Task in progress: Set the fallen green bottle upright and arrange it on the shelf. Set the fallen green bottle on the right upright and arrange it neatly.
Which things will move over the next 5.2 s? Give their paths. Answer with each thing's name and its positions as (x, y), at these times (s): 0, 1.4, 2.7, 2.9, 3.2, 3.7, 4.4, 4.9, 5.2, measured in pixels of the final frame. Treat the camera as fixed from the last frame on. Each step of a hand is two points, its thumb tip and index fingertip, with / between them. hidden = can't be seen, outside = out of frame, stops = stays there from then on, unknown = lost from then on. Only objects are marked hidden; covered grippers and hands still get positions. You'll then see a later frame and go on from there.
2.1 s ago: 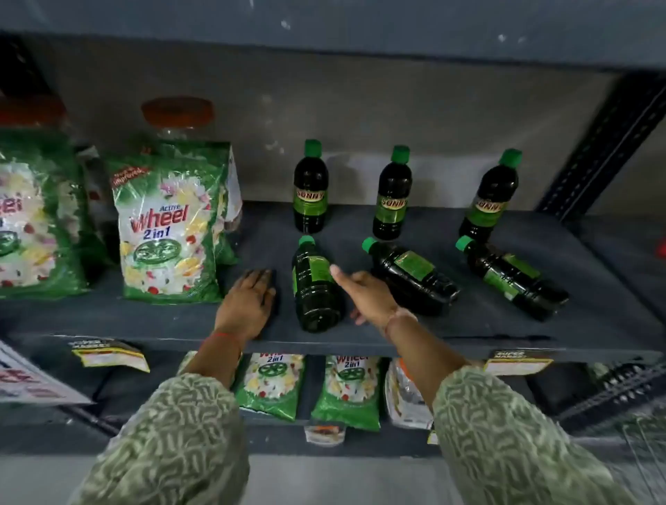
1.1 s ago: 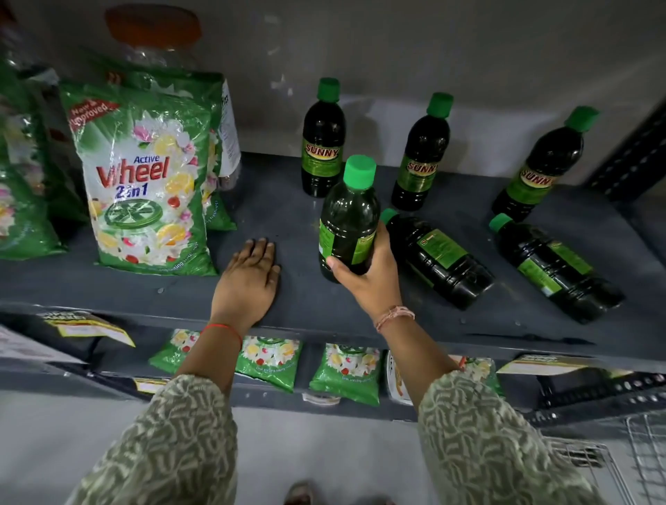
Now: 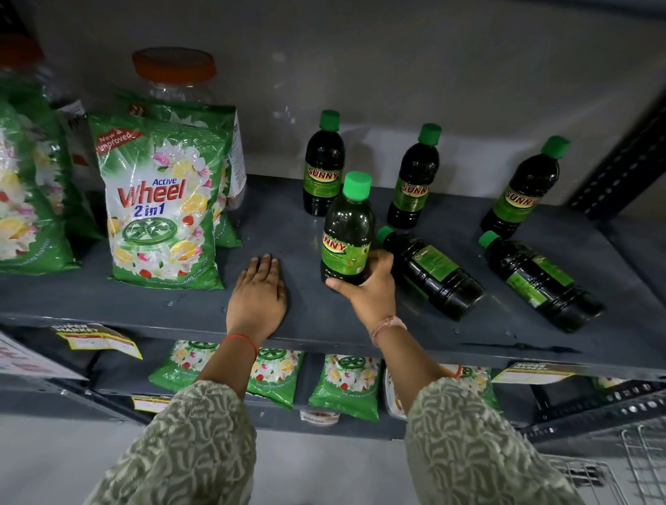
dark Sunny bottle with green cap: (349, 231) (364, 276) stops
dark Sunny bottle with green cap: (431, 272) (431, 272) (426, 236) (424, 237) (422, 235) (427, 241) (430, 282) stops
dark Sunny bottle with green cap: (541, 281) (541, 281) (541, 281) (541, 281) (541, 281) (541, 281) (541, 281) (527, 280) (515, 239)
left hand: (278, 279)/(272, 254) (278, 281)/(273, 257) (313, 287)/(306, 266) (310, 286)/(305, 264) (310, 287)/(306, 265) (309, 287)/(306, 264) (312, 292)/(307, 266) (314, 302)/(306, 274) (316, 300)/(305, 276)
right hand: (326, 281)/(362, 253) (348, 340)/(384, 294) (402, 284)/(439, 259) (421, 286)/(427, 255) (405, 282)/(429, 258) (406, 294)/(426, 268) (405, 343)/(431, 298) (507, 297)/(540, 266) (474, 258)/(527, 248)

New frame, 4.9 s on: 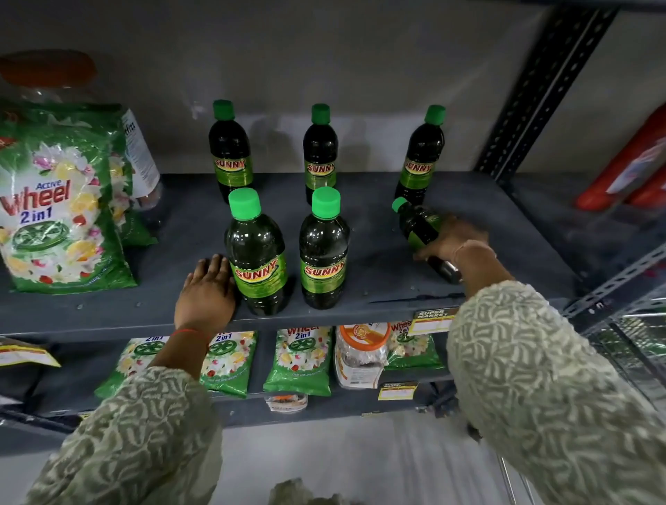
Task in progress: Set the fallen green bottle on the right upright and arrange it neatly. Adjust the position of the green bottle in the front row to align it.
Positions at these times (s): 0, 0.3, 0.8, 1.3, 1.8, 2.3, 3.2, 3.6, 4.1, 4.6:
dark Sunny bottle with green cap: (324, 250) (324, 250) (324, 250) (324, 250) (324, 250) (324, 250) (324, 250) (320, 249) (343, 245) (343, 247)
dark Sunny bottle with green cap: (427, 238) (404, 201) (394, 210) (385, 211) (383, 212) (385, 236) (384, 246) (387, 249) (464, 245) (464, 244)
left hand: (234, 286)/(226, 261) (232, 283)/(225, 264) (232, 283)/(227, 258) (231, 280)/(226, 257) (232, 279)/(225, 255) (232, 282)/(226, 256) (254, 320)/(238, 314) (349, 305)/(312, 282) (360, 302)/(333, 286) (361, 303)/(332, 282)
right hand: (411, 256)/(440, 224) (373, 224)/(421, 209) (353, 244)/(414, 214) (353, 257)/(406, 216) (363, 261)/(403, 217) (369, 288)/(389, 258) (368, 307)/(398, 260) (373, 304)/(393, 270) (446, 300)/(463, 270) (444, 307)/(482, 264)

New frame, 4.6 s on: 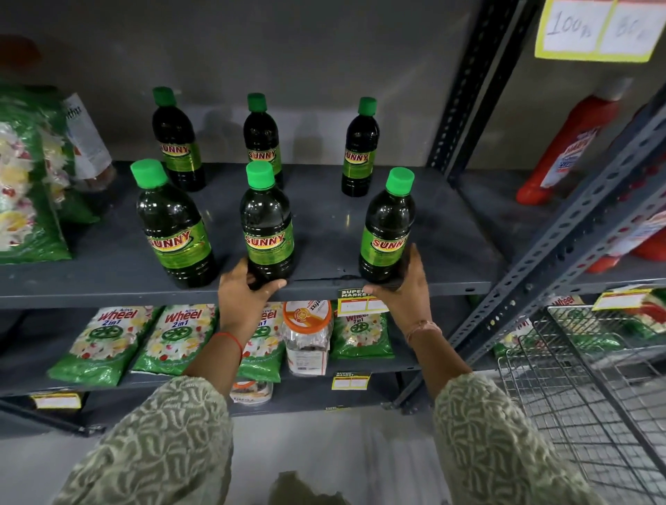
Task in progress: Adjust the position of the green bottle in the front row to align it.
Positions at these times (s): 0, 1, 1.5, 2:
dark Sunny bottle with green cap: (173, 225) (142, 222) (134, 226) (131, 225)
left hand: (285, 280)/(261, 260) (184, 272)/(154, 249) (172, 283)/(137, 247) (168, 285)/(139, 249)
right hand: (365, 286)/(406, 247) (264, 281)/(287, 251) stops

